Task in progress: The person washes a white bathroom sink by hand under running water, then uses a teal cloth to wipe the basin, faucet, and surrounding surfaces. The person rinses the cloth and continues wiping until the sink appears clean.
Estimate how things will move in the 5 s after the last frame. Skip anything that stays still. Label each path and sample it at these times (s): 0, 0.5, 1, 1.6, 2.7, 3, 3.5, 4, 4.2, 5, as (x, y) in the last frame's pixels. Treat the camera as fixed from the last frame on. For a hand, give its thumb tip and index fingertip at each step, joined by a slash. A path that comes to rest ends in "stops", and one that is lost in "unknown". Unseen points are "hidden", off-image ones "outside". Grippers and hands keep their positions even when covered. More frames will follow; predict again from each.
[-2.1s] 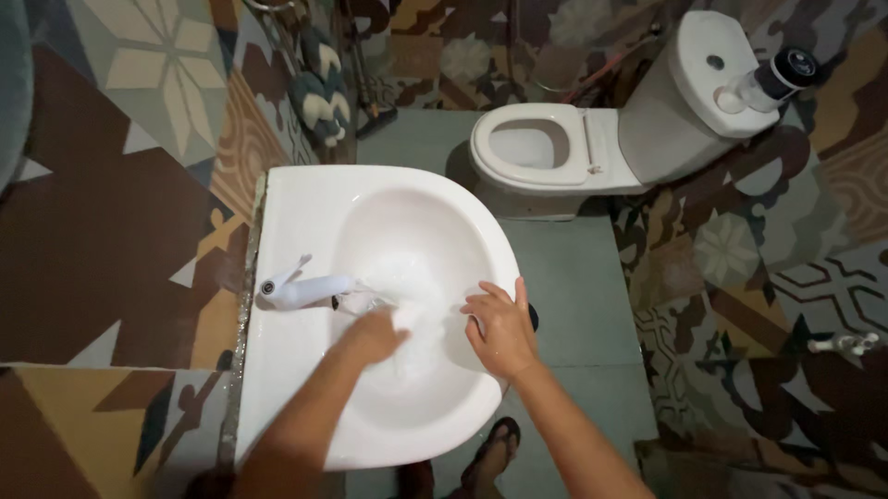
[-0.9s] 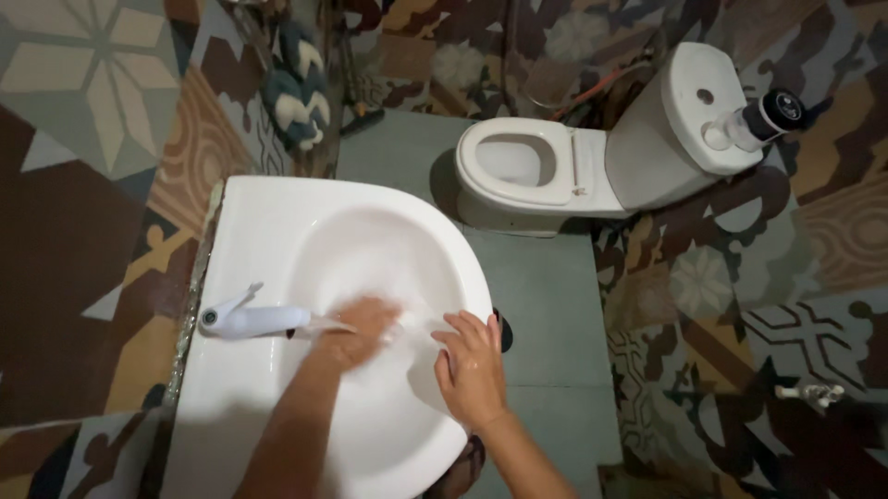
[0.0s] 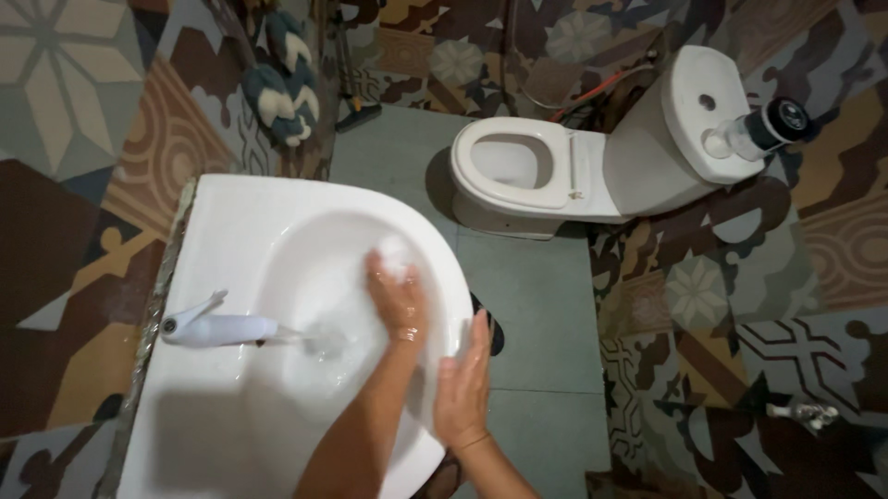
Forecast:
small white plastic holder: (395, 258) hidden hidden (414, 387) (272, 358) (217, 395) stops
left hand: (427, 294)/(410, 269) (352, 353)/(334, 328) (369, 315)/(350, 285) (390, 376)/(392, 348) (285, 367)/(283, 344) outside (206, 441)/(160, 397) (203, 439)/(150, 398) (198, 458)/(170, 413) (216, 404)/(151, 373)
right hand: (447, 357)/(481, 318) (443, 350)/(478, 309) (445, 343)/(475, 302) (453, 329)/(474, 297) (374, 354)/(365, 306) (326, 351)/(335, 333) (279, 375)/(279, 378) (353, 331)/(360, 323) (341, 337)/(352, 322) (336, 284)/(328, 283)

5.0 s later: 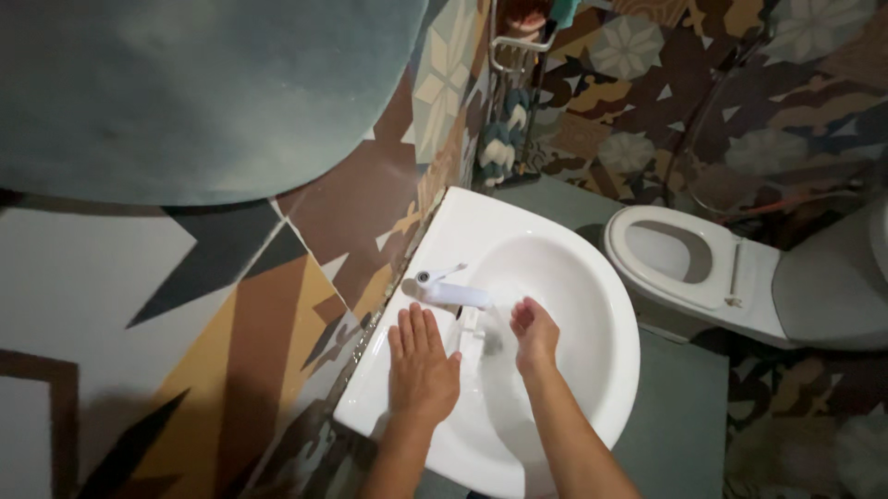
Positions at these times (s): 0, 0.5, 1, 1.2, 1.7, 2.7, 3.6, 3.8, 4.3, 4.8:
small white plastic holder: (470, 337) (470, 337) (470, 337) (470, 337) (470, 337) hidden hidden hidden (503, 327) (460, 338)
left hand: (457, 353)/(422, 310) (454, 342)/(432, 303) (445, 340)/(426, 302) (450, 327)/(415, 295) (485, 385)/(470, 337) (445, 386)/(430, 343) (457, 359)/(426, 313) (472, 387)/(459, 342) (528, 365)/(516, 333) (509, 372)/(508, 353)
right hand: (532, 305)/(524, 302) (508, 325)/(506, 328) (461, 289)/(440, 285) (470, 260)/(454, 253) (516, 362)/(521, 356) (512, 190)/(508, 191) (535, 227)/(557, 211) (566, 298)/(585, 254) (585, 378)/(584, 356) (577, 379)/(576, 366)

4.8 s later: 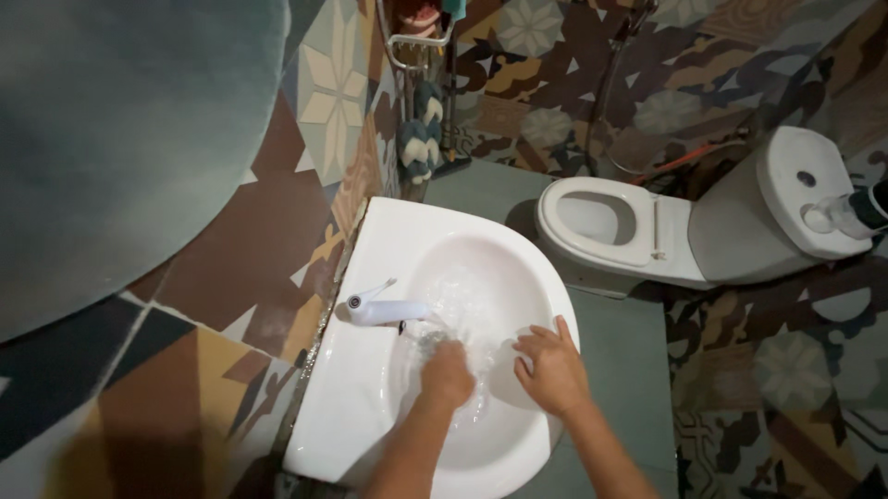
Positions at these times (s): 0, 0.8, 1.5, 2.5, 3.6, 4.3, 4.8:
small white plastic holder: (410, 344) (319, 393) (319, 376) (330, 379) stops
faucet lever handle: (377, 290) (377, 290) (359, 337) stops
left hand: (460, 364)/(456, 346) (334, 447)/(300, 419) (327, 416)/(309, 412) (482, 351)/(495, 342) (493, 408)/(493, 357) (590, 411)/(570, 358) (411, 471)/(408, 447)
right hand: (519, 359)/(517, 347) (422, 347)/(425, 331) (374, 337)/(377, 339) (568, 377)/(574, 345) (576, 335)/(579, 310) (579, 338)/(576, 325) (509, 406)/(508, 363)

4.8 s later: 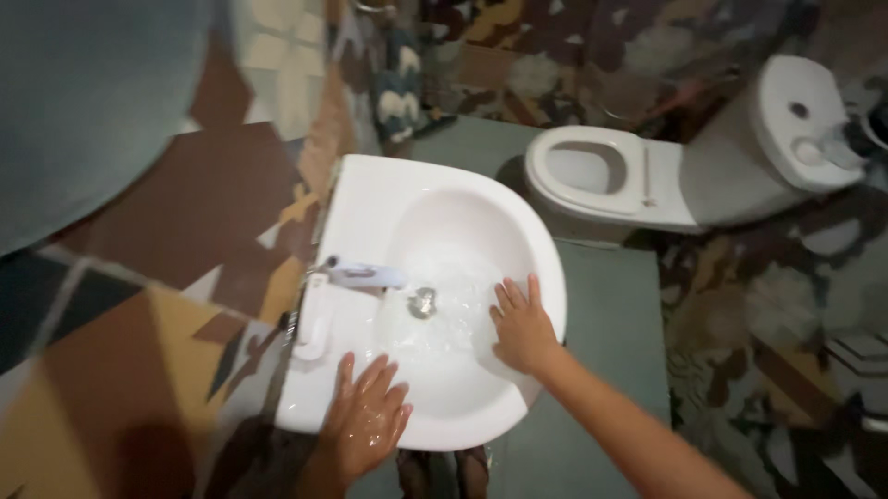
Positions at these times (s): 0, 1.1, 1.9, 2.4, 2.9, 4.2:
small white plastic holder: (312, 319) (271, 430) (349, 363) (352, 365) (355, 364) (315, 364)
left hand: (406, 412)/(402, 391) (327, 338)/(294, 309) (367, 390)/(338, 351) (366, 391)/(339, 351) (372, 385)/(344, 349) (330, 369)/(295, 347)
right hand: (499, 349)/(498, 309) (291, 433)/(300, 364) (448, 279)/(435, 275) (453, 256)/(451, 274) (391, 197)/(363, 217) (351, 433)/(331, 391)

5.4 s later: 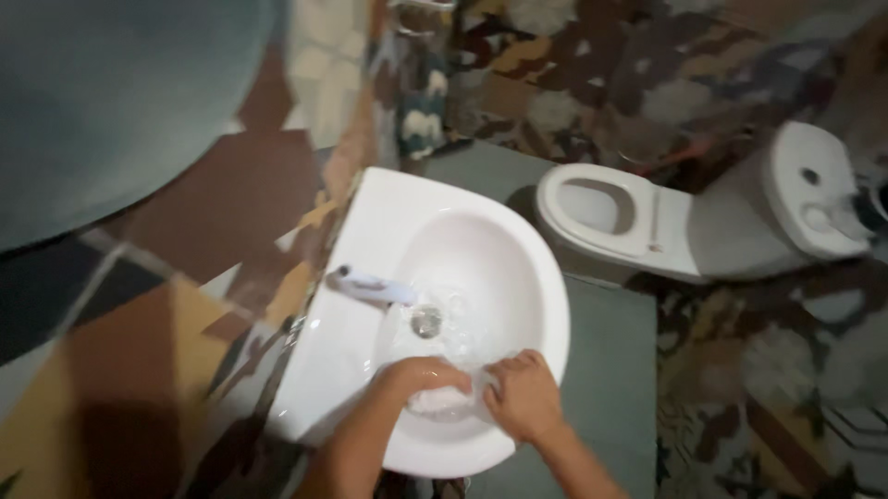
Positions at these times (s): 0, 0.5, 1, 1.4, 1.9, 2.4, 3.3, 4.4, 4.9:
small white plastic holder: (441, 398) (265, 373) (253, 398) (306, 388) (334, 382) (333, 393) hidden hidden (425, 316)
left hand: (463, 387)/(451, 376) (292, 383)/(284, 359) (274, 394)/(264, 377) (330, 387)/(299, 366) (358, 394)/(324, 370) (355, 401)/(324, 375) (437, 361)/(432, 318) (445, 343)/(455, 346) (474, 472)/(475, 421)
right hand: (488, 391)/(491, 371) (415, 318)/(408, 313) (299, 369)/(290, 323) (359, 471)/(357, 399) (407, 342)/(412, 313) (427, 241)/(403, 237) (514, 340)/(555, 296) (552, 334)/(560, 315) (508, 371)/(542, 333)

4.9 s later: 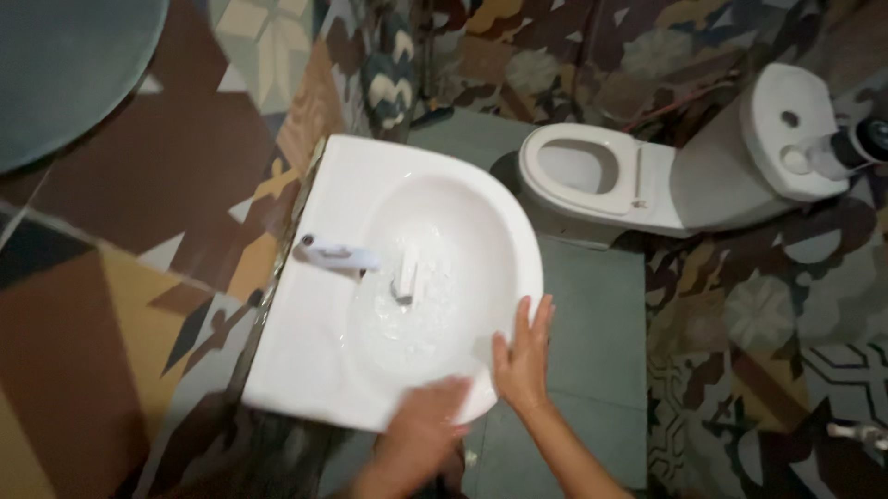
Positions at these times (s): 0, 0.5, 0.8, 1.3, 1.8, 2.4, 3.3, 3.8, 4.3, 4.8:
small white plastic holder: (405, 277) (405, 277) (405, 277) (405, 277) hidden hidden (262, 366) (300, 328) (334, 319) (334, 320)
left hand: (466, 430)/(466, 381) (359, 345)/(363, 328) (394, 310)/(388, 312) (520, 220)/(528, 220) (443, 286)/(425, 272) (443, 293)/(417, 283) (293, 353)/(277, 351) (328, 329)/(301, 321) (359, 320)/(337, 307) (362, 324)/(336, 312)
right hand: (497, 332)/(529, 294) (353, 413)/(362, 371) (462, 387)/(471, 346) (525, 299)/(554, 278) (519, 279)/(550, 263) (514, 281)/(530, 252) (366, 283)/(351, 288) (375, 307)/(373, 271) (413, 207)/(387, 212) (410, 302)/(411, 296)

